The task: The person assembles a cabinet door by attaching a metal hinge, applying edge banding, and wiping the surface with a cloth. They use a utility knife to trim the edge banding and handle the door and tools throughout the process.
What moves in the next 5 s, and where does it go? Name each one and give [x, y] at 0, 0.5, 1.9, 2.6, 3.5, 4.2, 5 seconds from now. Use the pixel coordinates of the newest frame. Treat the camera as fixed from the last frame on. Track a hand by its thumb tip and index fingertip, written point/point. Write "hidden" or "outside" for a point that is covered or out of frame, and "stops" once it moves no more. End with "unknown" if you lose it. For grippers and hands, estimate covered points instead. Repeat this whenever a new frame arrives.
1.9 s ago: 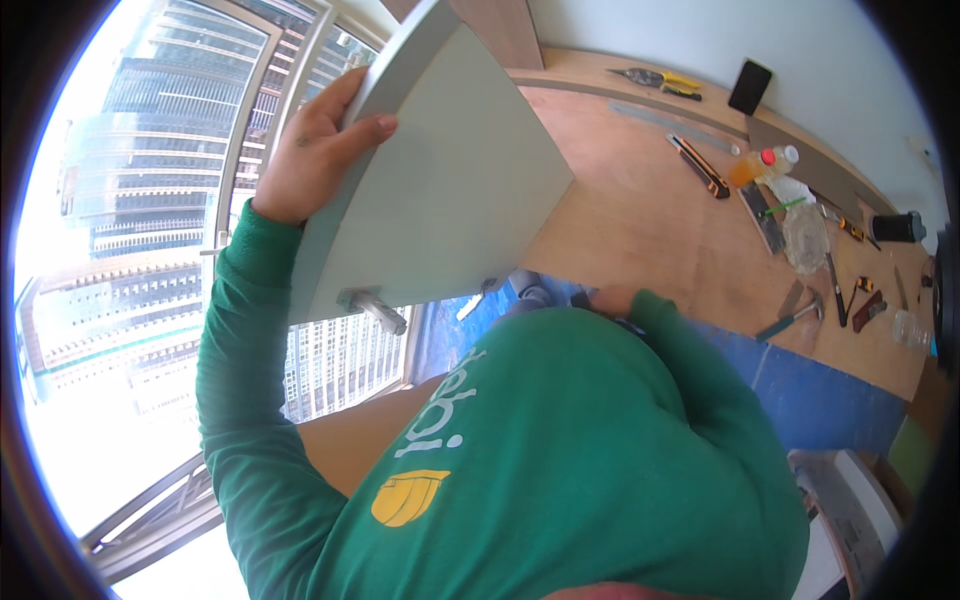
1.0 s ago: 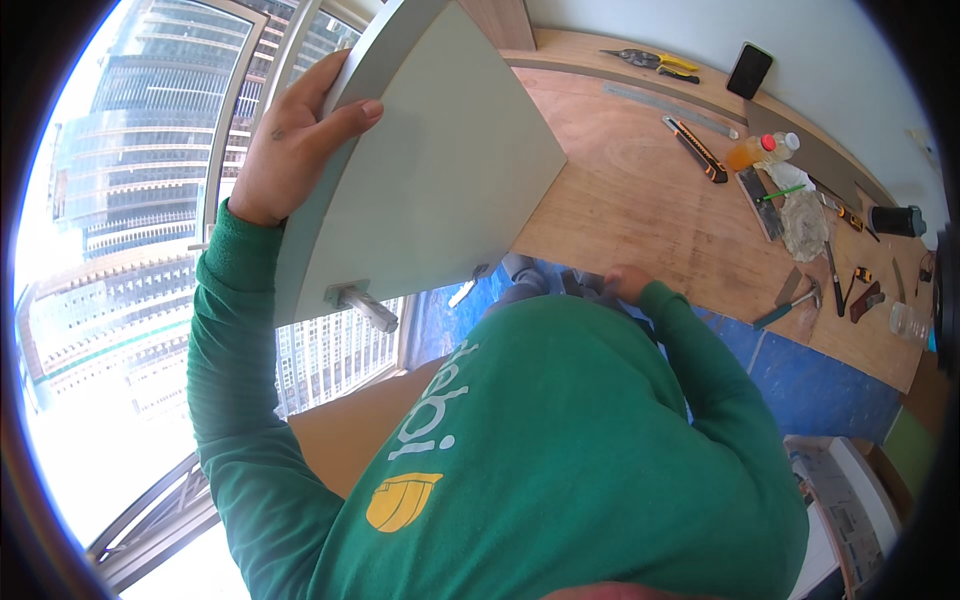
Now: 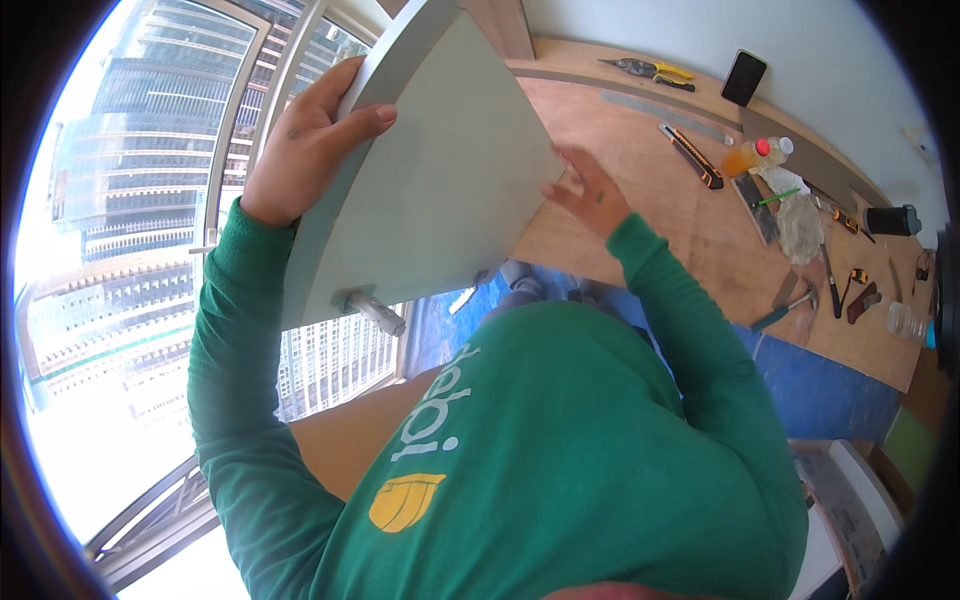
wood-grain cabinet door with hinges: [423, 180] [431, 192] [535, 159] [629, 171] [619, 175] [524, 198] [527, 193]
left hand: [390, 110]/[388, 75] [303, 158]/[338, 139] [522, 263]/[502, 210] [586, 256]/[580, 186] [505, 211]/[513, 216] [471, 302]/[484, 292] [479, 295]/[500, 292]
right hand: [544, 193]/[553, 155] [487, 107]/[505, 68] [636, 22]/outside [805, 52]/[770, 23] [807, 102]/[772, 65] [573, 86]/[589, 77] [554, 71]/[563, 63]

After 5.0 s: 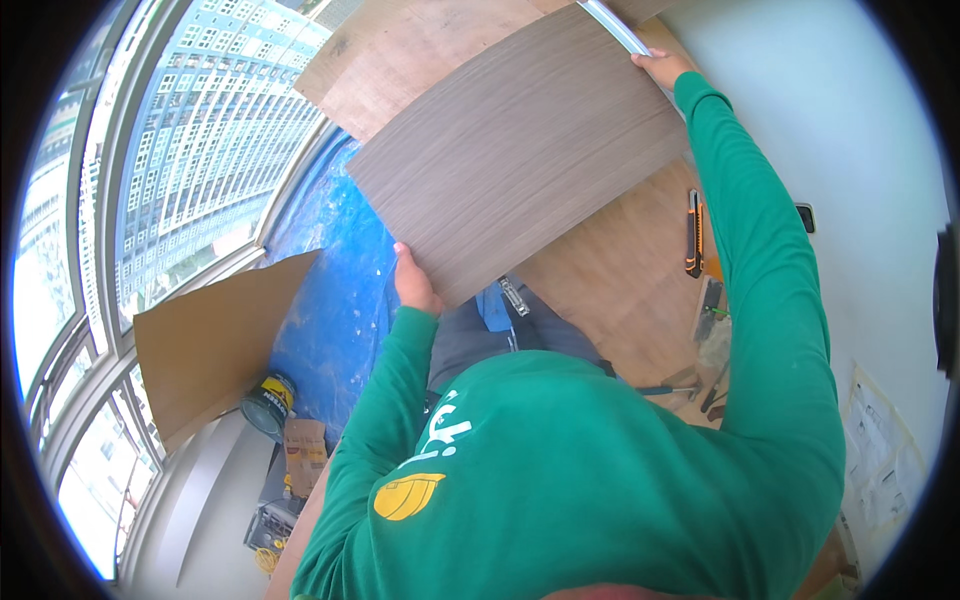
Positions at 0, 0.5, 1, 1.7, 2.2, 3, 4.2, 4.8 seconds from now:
wood-grain cabinet door with hinges: [513, 153] [516, 146] [514, 145] [519, 140] [500, 130] [519, 151] stops
crumpled white cloth: [717, 342] [717, 342] [717, 342] [717, 342] [717, 342] [724, 336] [413, 302] [455, 250]
left hand: [396, 242]/[418, 240] [388, 241]/[407, 241] [382, 240]/[400, 237] [397, 244]/[411, 237] [396, 239]/[411, 234] [418, 244]/[435, 249] [378, 273]/[413, 242] [480, 261]/[429, 251]
right hand: [638, 53]/[649, 50] [702, 140]/[663, 128] [661, 138]/[645, 123] [650, 148]/[663, 160] [661, 253]/[661, 261] [717, 346]/[708, 349] [488, 142]/[496, 115] [503, 131]/[510, 96]

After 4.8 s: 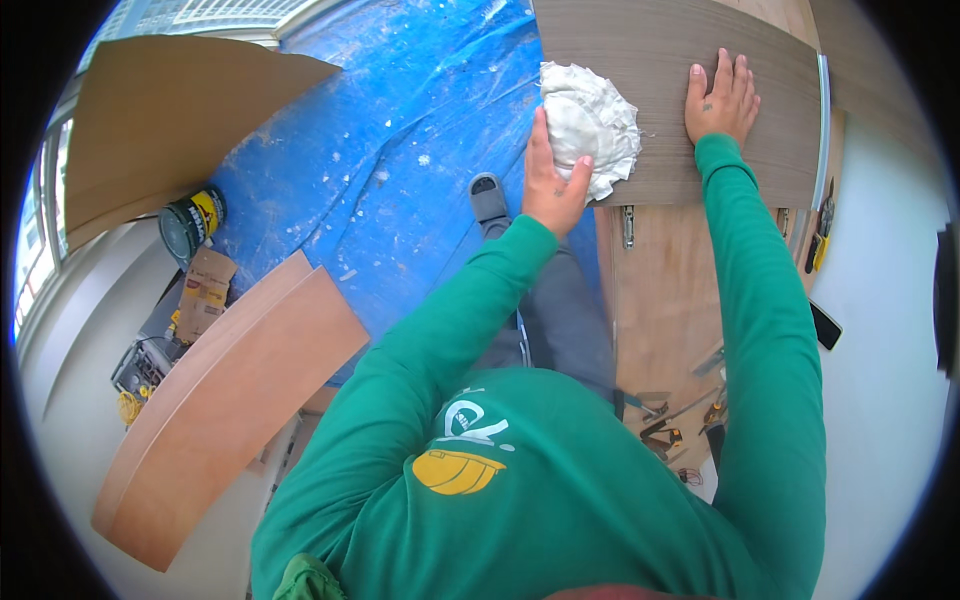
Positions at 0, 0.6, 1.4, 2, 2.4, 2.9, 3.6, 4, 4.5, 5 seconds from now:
crumpled white cloth: [588, 129] [578, 124] [565, 9] outside outside [560, 13] outside [552, 0] [570, 113] [557, 29]
left hand: [592, 160]/[536, 110] [579, 123]/[536, 91] outside outside outside [536, 4]/[537, 15] outside outside/[530, 7] [551, 108]/[550, 113] [541, 27]/[538, 41]

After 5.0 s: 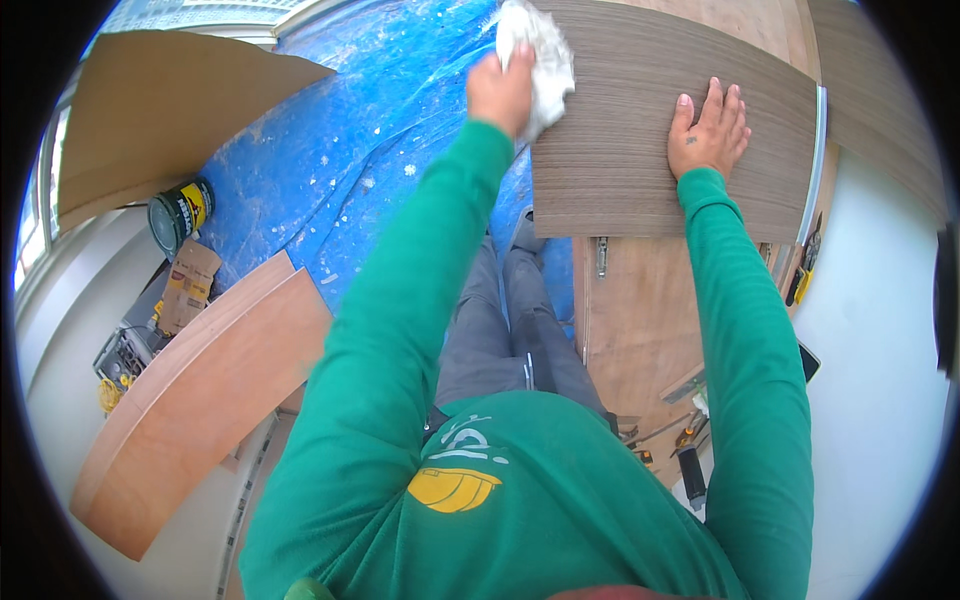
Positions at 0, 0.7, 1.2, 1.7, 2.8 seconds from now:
crumpled white cloth: [537, 63] [547, 124] [542, 83] [546, 186] [539, 98]
left hand: [527, 53]/[524, 67] [548, 123]/[531, 120] [537, 61]/[524, 73] [539, 171]/[530, 170] [528, 86]/[521, 99]

